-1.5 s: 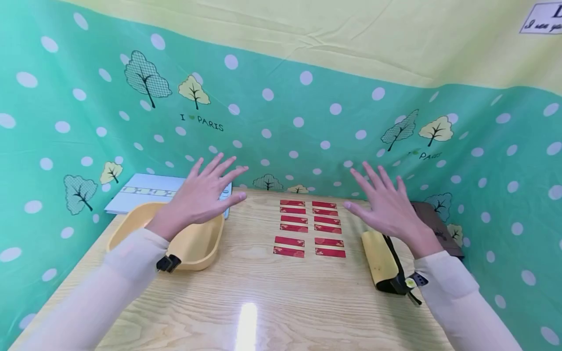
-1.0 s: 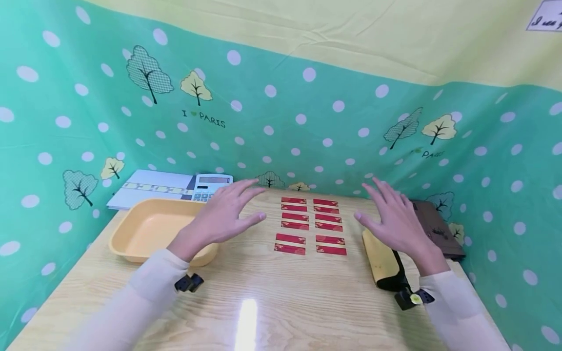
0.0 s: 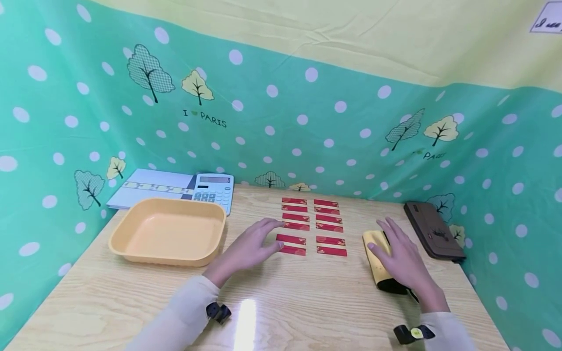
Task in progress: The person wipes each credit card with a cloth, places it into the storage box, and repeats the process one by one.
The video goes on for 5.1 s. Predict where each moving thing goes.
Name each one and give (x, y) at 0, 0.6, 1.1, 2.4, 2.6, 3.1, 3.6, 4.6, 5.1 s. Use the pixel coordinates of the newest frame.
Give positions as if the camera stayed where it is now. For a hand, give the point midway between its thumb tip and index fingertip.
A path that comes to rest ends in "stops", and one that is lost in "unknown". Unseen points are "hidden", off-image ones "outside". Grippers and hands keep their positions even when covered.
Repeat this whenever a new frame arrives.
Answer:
yellow cloth with black backing: (379, 262) (378, 258) (378, 257) (376, 255) (377, 253) (371, 240) (342, 228) (317, 225) (312, 225)
red credit card with gold stripe: (292, 245) (292, 245) (292, 245) (289, 239) (287, 237) (289, 223) (288, 209) stops
left hand: (281, 235) (282, 239) (278, 242) (277, 242) (275, 239) (274, 225) (273, 210) (279, 207) (280, 207)
right hand: (373, 232) (372, 243) (372, 246) (371, 246) (372, 244) (363, 229) (337, 216) (311, 215) (305, 217)

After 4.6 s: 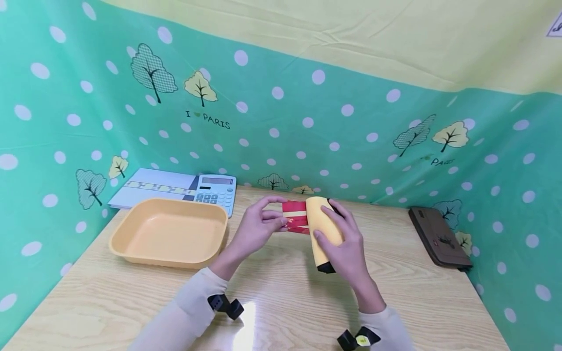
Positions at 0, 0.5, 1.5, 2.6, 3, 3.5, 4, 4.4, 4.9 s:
yellow cloth with black backing: (323, 233) (318, 233) (306, 239) (337, 229) (342, 227) stops
right hand: (315, 221) (309, 223) (296, 229) (330, 216) (336, 214) stops

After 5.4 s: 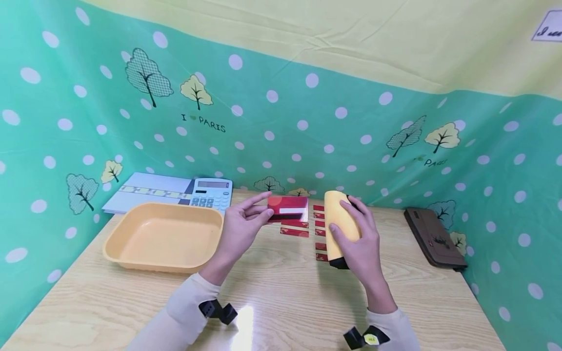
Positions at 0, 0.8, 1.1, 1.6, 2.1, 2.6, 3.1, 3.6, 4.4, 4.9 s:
yellow cloth with black backing: (339, 227) (322, 234) (317, 236) (309, 240) (306, 241) (327, 232) (342, 228) stops
red credit card with gold stripe: (288, 209) (293, 212) (295, 214) (289, 217) (286, 217) (299, 217) (295, 213) (258, 208) (201, 218) (192, 232)
left hand: (267, 203) (273, 208) (277, 211) (282, 215) (283, 216) (280, 214) (273, 208) (235, 201) (175, 211) (169, 224)
right hand: (334, 215) (315, 222) (309, 225) (299, 230) (297, 231) (319, 220) (335, 215) stops

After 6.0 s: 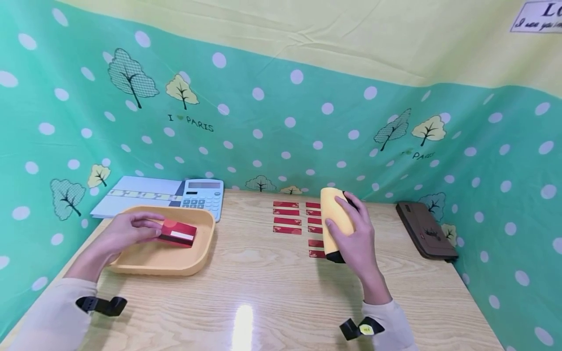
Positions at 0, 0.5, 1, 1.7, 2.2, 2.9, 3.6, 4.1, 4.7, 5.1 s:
yellow cloth with black backing: (335, 222) (340, 222) (345, 221) (348, 220) (349, 220) (347, 221) (349, 222) (348, 222) stops
left hand: (155, 228) (171, 219) (225, 215) (271, 220) (275, 223) (275, 223) (273, 226) (272, 224) (268, 216) (266, 215)
right hand: (328, 209) (333, 208) (338, 207) (342, 206) (343, 206) (342, 207) (343, 206) (342, 207) (341, 208) (338, 209)

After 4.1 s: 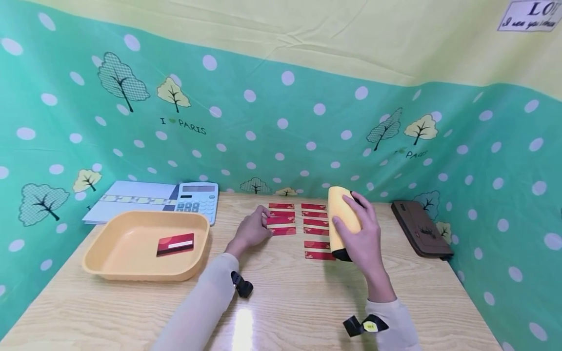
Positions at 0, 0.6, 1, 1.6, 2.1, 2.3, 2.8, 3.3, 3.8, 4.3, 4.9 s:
yellow cloth with black backing: (342, 221) (342, 222) (338, 223) (329, 226) (315, 231) (313, 232) (306, 236) (299, 240) (295, 243) (299, 240) (315, 233)
red credit card with gold stripe: (281, 225) (279, 220) (278, 218) (275, 212) (279, 215) (281, 215) (281, 217) (277, 221) (274, 223) (276, 221) (284, 216)
left hand: (267, 225) (263, 218) (260, 216) (257, 212) (261, 214) (263, 213) (269, 215) (272, 217) (273, 218) (271, 218) (266, 214)
right hand: (336, 207) (335, 208) (332, 209) (322, 213) (307, 220) (304, 222) (296, 224) (288, 229) (284, 233) (288, 229) (305, 221)

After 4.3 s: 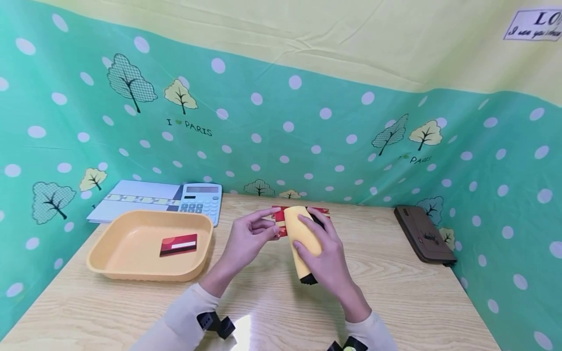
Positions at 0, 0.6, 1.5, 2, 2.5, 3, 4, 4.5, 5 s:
yellow cloth with black backing: (303, 243) (319, 236) (326, 231) stops
red credit card with gold stripe: (281, 223) (289, 219) (290, 218) (286, 215) (284, 212) (282, 210) (274, 204) (280, 208) (285, 212)
left hand: (275, 220) (271, 217) (268, 217) (263, 215) (263, 214) (260, 211) (254, 205) (259, 204) (264, 209)
right hand: (293, 232) (309, 224) (317, 219) stops

